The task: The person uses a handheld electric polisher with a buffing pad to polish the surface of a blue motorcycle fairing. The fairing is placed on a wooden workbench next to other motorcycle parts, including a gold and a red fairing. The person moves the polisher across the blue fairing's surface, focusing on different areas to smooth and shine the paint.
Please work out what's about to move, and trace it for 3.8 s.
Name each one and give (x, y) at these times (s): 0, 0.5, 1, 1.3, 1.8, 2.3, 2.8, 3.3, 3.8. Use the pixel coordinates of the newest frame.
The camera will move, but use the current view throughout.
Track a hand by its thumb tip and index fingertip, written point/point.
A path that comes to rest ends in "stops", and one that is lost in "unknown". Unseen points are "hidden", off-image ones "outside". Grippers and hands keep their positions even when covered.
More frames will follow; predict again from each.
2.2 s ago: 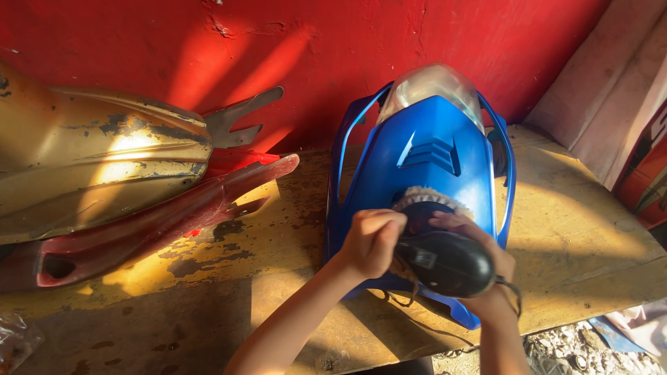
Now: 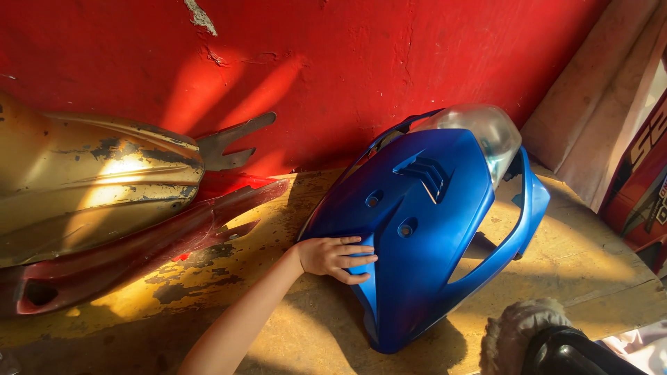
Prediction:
black electric polisher with wool pad: hidden (473, 279) (399, 238) (390, 230) (378, 221) (386, 240) (392, 271) (398, 282) (410, 296)
left hand: (358, 271)/(367, 279) (385, 271)/(414, 230) (354, 204)/(352, 225) (347, 205)/(348, 222) (338, 195)/(341, 210) (342, 216)/(346, 229) (348, 250)/(349, 255) (356, 268)/(351, 276) (371, 283)/(362, 290)

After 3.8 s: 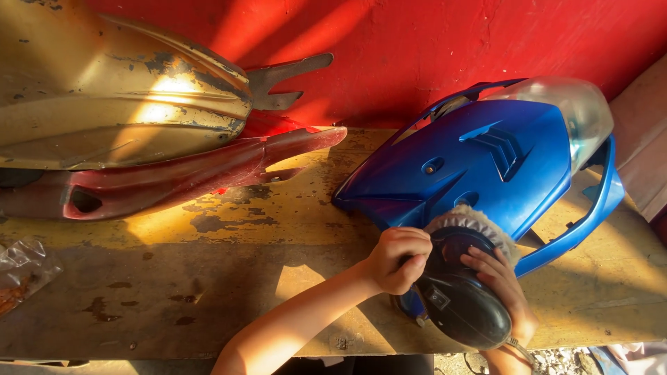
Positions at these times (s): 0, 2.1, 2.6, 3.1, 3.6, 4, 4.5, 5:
black electric polisher with wool pad: (462, 279) (465, 320) (469, 318) (486, 314) (515, 314) (549, 289) (545, 259) (555, 237)
left hand: (424, 257)/(408, 263) (442, 357)/(432, 346) (460, 368)/(457, 359) outside/(522, 363) (547, 358)/(517, 342) (532, 278)/(514, 277) (512, 231)/(497, 235) (522, 210)/(502, 218)
right hand: (456, 286)/(478, 274) (474, 356)/(476, 355) unknown

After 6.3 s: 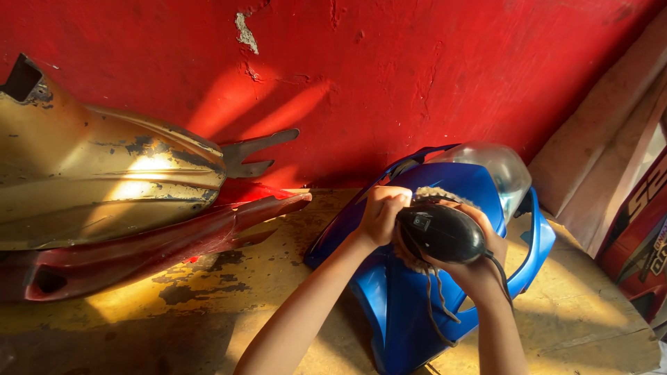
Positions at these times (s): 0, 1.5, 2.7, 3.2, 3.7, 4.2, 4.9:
black electric polisher with wool pad: (438, 229) (533, 228) (510, 200) (481, 193) (469, 190) (437, 198) (390, 204)
left hand: (406, 198)/(397, 214) (511, 187)/(503, 197) (489, 159)/(477, 169) (461, 153)/(458, 160) (444, 150)/(447, 158) (407, 161)/(400, 173) (354, 176)/(360, 187)
right hand: (424, 250)/(455, 207) (502, 237)/(556, 210) (485, 208)/(538, 187) (456, 202)/(511, 179) (441, 200)/(496, 177) (417, 214)/(459, 180) (376, 217)/(397, 183)

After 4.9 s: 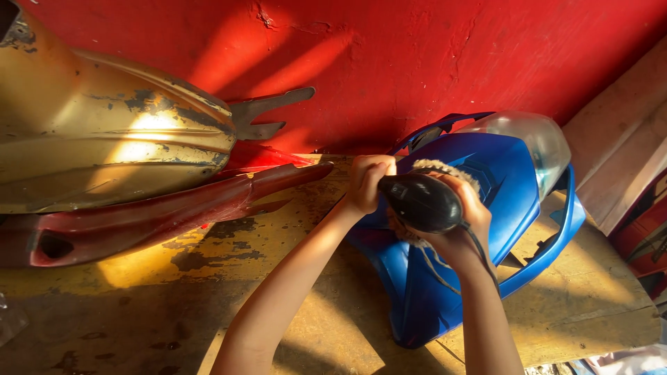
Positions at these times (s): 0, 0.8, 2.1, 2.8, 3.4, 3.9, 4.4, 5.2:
black electric polisher with wool pad: (425, 200) (423, 228) (491, 313) (458, 323) (442, 342) (440, 350) (450, 351) (513, 360)
left hand: (385, 165)/(388, 176) (384, 191)/(381, 205) (446, 291)/(427, 293) (418, 312)/(401, 312) (408, 348)/(392, 347) (406, 374)/(391, 372) outside outside
right hand: (408, 215)/(437, 177) (407, 249)/(437, 201) (480, 320)/(504, 301) (456, 335)/(472, 321) (455, 358)/(456, 345) (448, 374)/(447, 366) outside/(451, 356) outside

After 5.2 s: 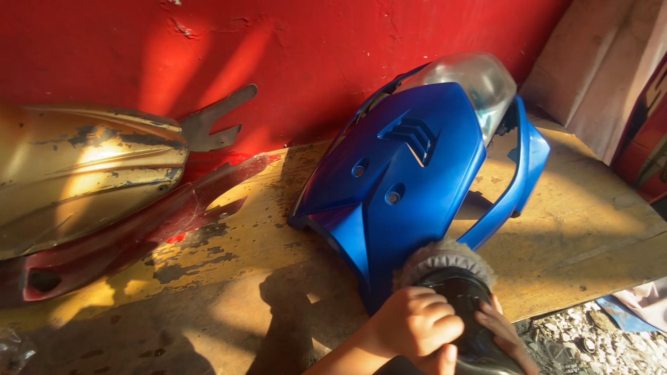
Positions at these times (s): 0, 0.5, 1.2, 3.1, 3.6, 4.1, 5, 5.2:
black electric polisher with wool pad: (462, 312) (486, 305) (506, 298) hidden (529, 310) (634, 291) outside outside
blue motorcycle fairing with headlight: (415, 172) (415, 172) (415, 172) (410, 184) (419, 186) (403, 190) stops
left hand: (452, 345)/(434, 331) (507, 349)/(488, 330) (528, 333)/(499, 317) (312, 219)/(322, 226) (306, 191)/(315, 199) (344, 241)/(333, 202) outside/(647, 197) outside
right hand: (484, 341)/(494, 335) (496, 338)/(521, 329) (525, 330)/(534, 315) unknown

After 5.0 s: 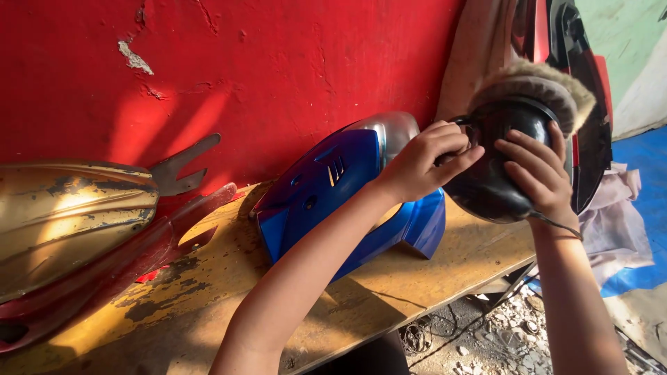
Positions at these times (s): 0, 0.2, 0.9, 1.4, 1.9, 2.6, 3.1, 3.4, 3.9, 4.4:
black electric polisher with wool pad: (511, 146) (513, 113) (510, 152) (500, 168) (488, 160) (482, 184) (496, 200) (497, 195) (506, 213) (511, 228)
left hand: (480, 157)/(454, 159) (480, 132)/(458, 133) (516, 122)/(496, 130) (512, 132)/(499, 138) (494, 131)/(480, 139) (488, 153)/(477, 160) (507, 181)/(494, 180) (508, 179)/(496, 175) (519, 203)/(514, 195) (538, 229)/(519, 216)
right hand: (500, 176)/(511, 164) (506, 129)/(524, 119) (481, 166)/(505, 129) (480, 183)/(499, 163) (471, 166)/(492, 154) (465, 189)/(487, 178) (477, 205)/(505, 192) (477, 203)/(499, 191) (488, 218)/(522, 216) (499, 238)/(545, 243)

